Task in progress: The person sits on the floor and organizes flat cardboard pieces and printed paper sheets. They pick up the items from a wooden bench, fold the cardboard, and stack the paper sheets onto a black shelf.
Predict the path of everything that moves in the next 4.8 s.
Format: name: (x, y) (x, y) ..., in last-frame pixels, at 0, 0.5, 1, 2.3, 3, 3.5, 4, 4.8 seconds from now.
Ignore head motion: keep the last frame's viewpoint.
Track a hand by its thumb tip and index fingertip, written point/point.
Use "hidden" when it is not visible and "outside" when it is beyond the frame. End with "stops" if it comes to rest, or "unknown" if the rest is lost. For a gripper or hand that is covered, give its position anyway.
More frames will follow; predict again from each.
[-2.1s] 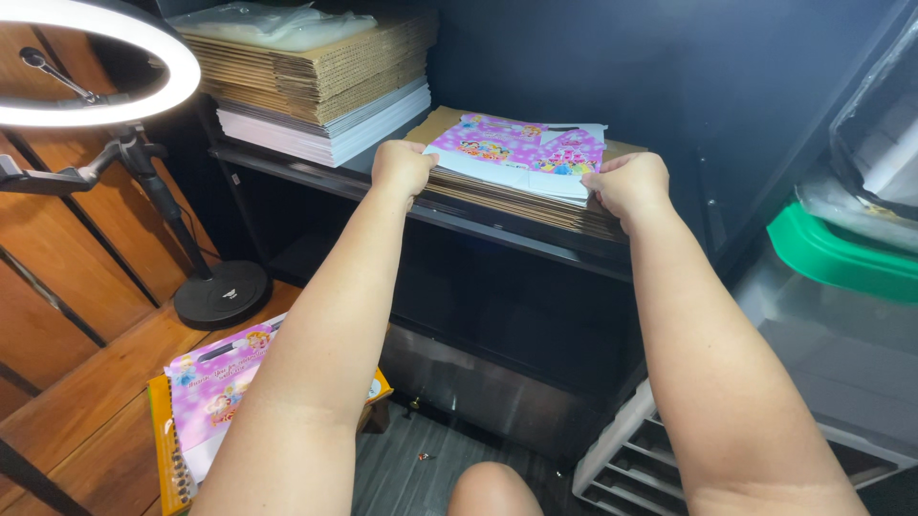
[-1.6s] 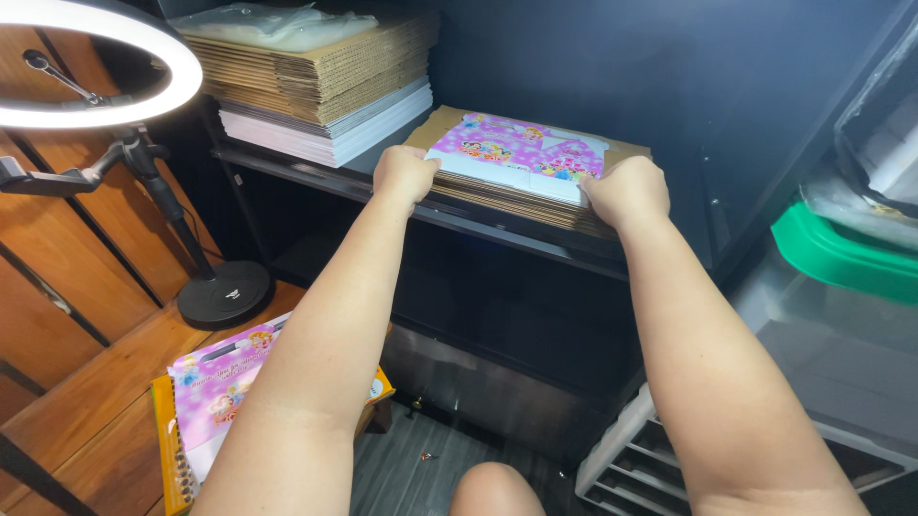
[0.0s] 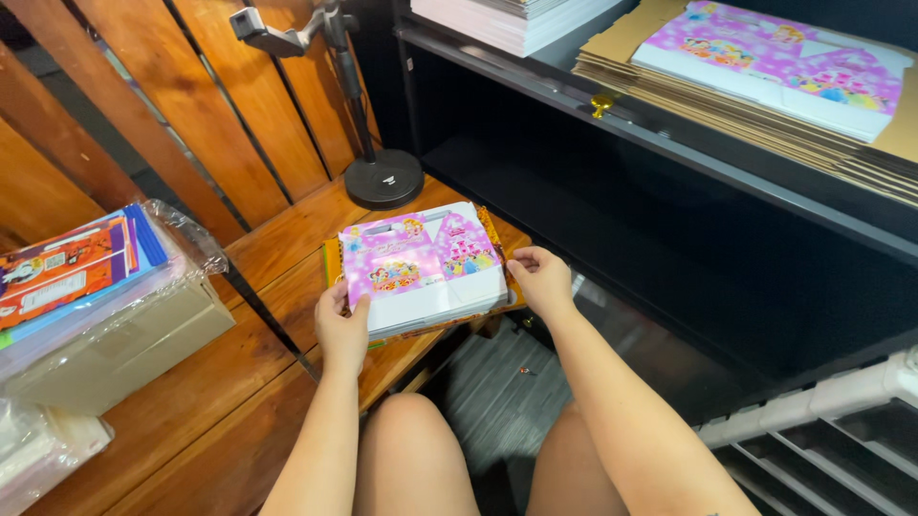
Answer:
pink princess-print flat box: (422, 267) (422, 267) (404, 265) (406, 262) (405, 248) (413, 237) (533, 155) (797, 16)
left hand: (366, 298)/(344, 284) (367, 300)/(339, 283) (366, 299)/(341, 283) (359, 292)/(341, 278) (352, 287)/(336, 273) (334, 274)/(323, 257) (420, 207)/(401, 174) (715, 28)/outside
right hand: (509, 264)/(514, 254) (483, 275)/(501, 254) (479, 277)/(499, 258) (482, 272)/(497, 255) (490, 256)/(491, 243) (511, 246)/(514, 223) (657, 191)/(666, 160) outside

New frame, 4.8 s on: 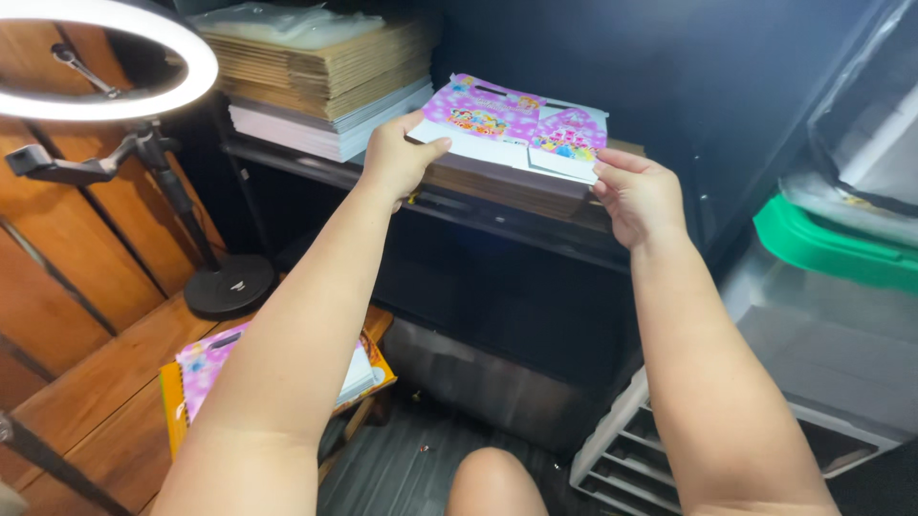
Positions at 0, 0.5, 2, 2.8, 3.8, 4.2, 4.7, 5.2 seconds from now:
pink princess-print flat box: (514, 129) (518, 136) (516, 155) (494, 146) stops
left hand: (458, 141)/(427, 115) (470, 161)/(441, 123) (457, 169)/(440, 152) (281, 352)/(271, 338) (226, 428)/(162, 414) (221, 427)/(168, 413) (221, 429)/(169, 414) (179, 422)/(170, 413)
right hand: (589, 164)/(599, 151) (590, 160)/(595, 147) (557, 200)/(584, 179) (446, 257)/(448, 244) (300, 386)/(321, 355) stops

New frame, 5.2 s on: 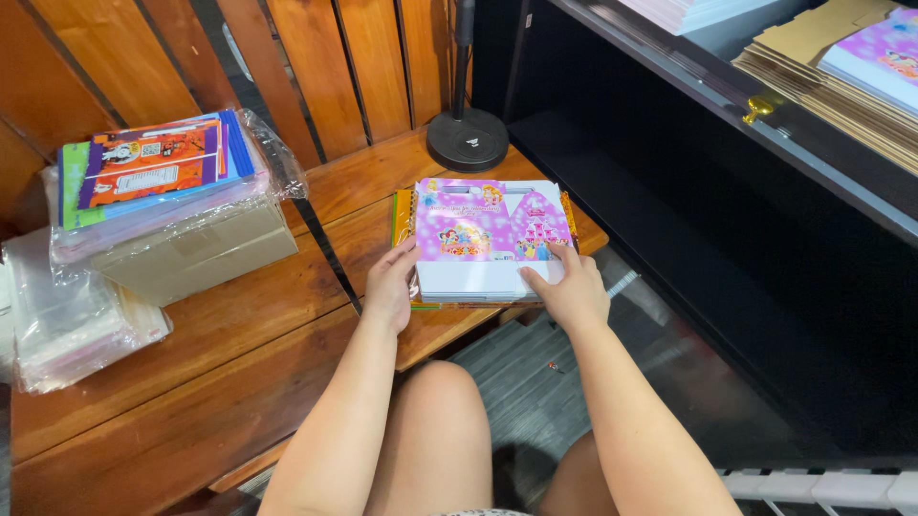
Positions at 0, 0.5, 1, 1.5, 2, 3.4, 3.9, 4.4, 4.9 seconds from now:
pink princess-print flat box: (491, 236) (492, 236) (491, 235) (491, 235) (496, 225) (774, 105) outside outside outside
left hand: (421, 249)/(413, 236) (418, 239)/(421, 236) (435, 248)/(431, 249) (437, 252)/(432, 252) (437, 260)/(427, 240) (628, 138)/(592, 82) (887, 42)/(873, 3) (907, 36)/(877, 13) (883, 57)/(852, 41)
right hand: (523, 268)/(551, 249) (525, 269)/(552, 248) (524, 270)/(551, 248) (523, 269)/(551, 247) (565, 251)/(577, 238) outside outside outside outside

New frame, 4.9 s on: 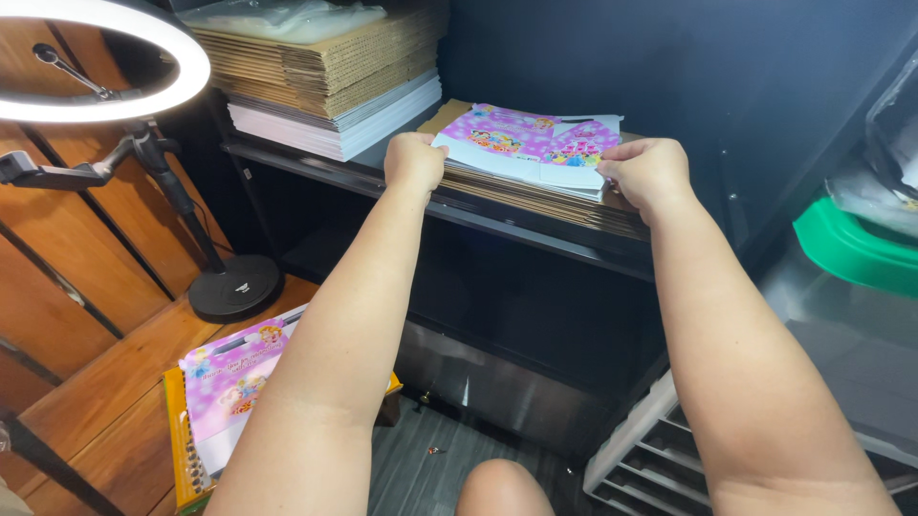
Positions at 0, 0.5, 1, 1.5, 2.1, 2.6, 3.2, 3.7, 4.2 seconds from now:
pink princess-print flat box: (526, 148) (526, 151) (524, 152) (489, 156) stops
pink princess-print flat box: (234, 387) (234, 387) (234, 387) (234, 387) (234, 387) (234, 387) (234, 387) (234, 387) (213, 410)
left hand: (447, 153)/(432, 146) (443, 154)/(430, 150) (443, 173)/(432, 160) (407, 197)/(403, 186) (328, 440)/(344, 405) (324, 470)/(317, 446) (182, 445)/(169, 441) (181, 444)/(177, 429) (174, 448)/(177, 429)
right hand: (595, 171)/(599, 156) (594, 180)/(601, 169) (578, 204)/(601, 177) (589, 146)/(579, 139) outside/(262, 466) outside/(237, 491) (341, 374)/(353, 333) (346, 379)/(362, 345) (342, 380)/(357, 348)

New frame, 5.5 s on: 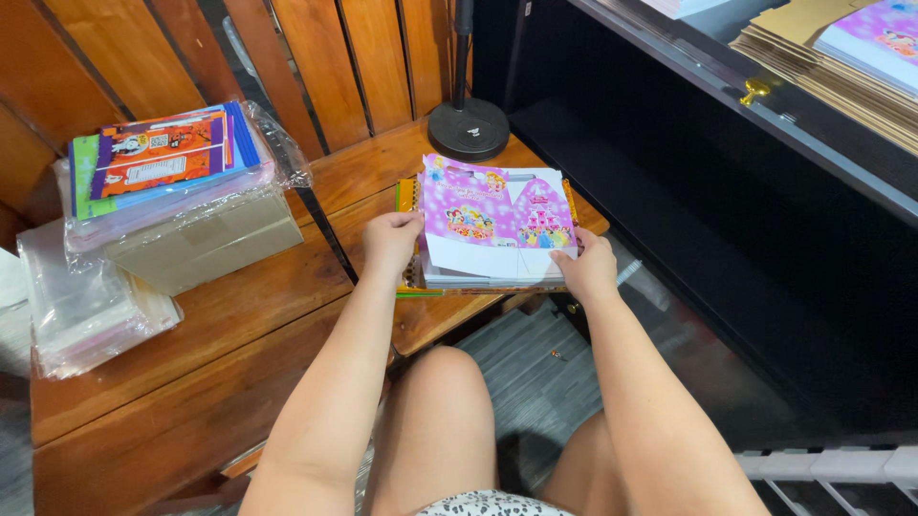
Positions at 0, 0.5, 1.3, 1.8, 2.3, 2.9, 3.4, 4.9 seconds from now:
pink princess-print flat box: (496, 221) (497, 220) (503, 211) (598, 164) outside outside outside outside
left hand: (429, 219)/(423, 215) (430, 249)/(420, 232) (430, 247)/(424, 228) (473, 191)/(466, 164) (750, 47)/(734, 11) outside outside (881, 74)/(865, 35)
right hand: (555, 255)/(577, 232) (556, 250)/(579, 234) (579, 235)/(585, 223) (712, 211)/(717, 183) outside outside outside outside

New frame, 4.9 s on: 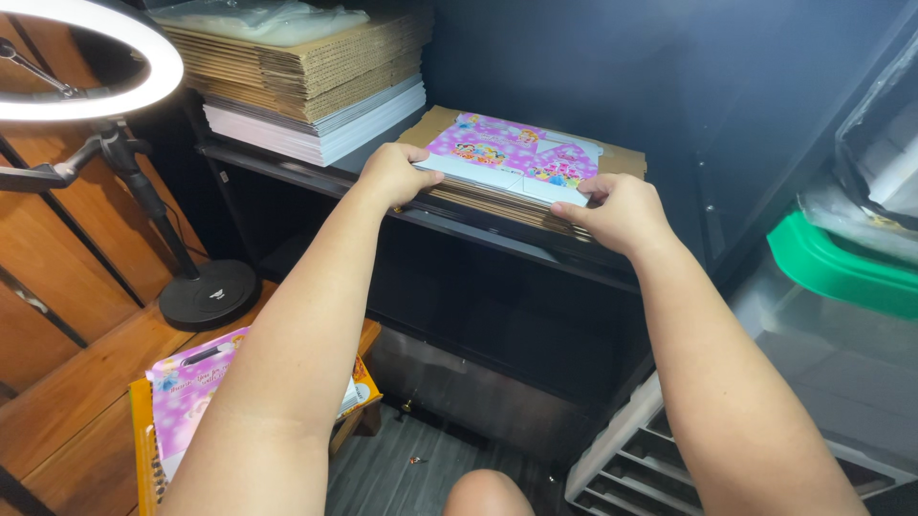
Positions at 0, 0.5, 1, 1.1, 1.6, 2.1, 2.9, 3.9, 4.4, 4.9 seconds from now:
pink princess-print flat box: (511, 159) (487, 165) stops
pink princess-print flat box: (194, 390) (194, 390) (194, 390) (194, 390) (194, 390) (194, 390) (122, 432) (119, 414) (74, 430) (91, 354)
left hand: (440, 177)/(425, 155) (368, 267)/(349, 236) (191, 432)/(167, 420) (190, 437)/(165, 426) (181, 450)/(137, 434) (175, 451)/(141, 433) (164, 440)/(143, 424) (160, 442)/(131, 418) (145, 436)/(118, 411) (126, 350)/(115, 320)
right hand: (555, 209)/(583, 190) (489, 217)/(501, 184) (346, 340)/(346, 326) (335, 355)/(337, 339) (313, 391)/(340, 352) (307, 394)/(336, 357) (307, 394)/(335, 358) (320, 363)/(330, 347) (319, 355)/(323, 330) (370, 291)/(377, 261)

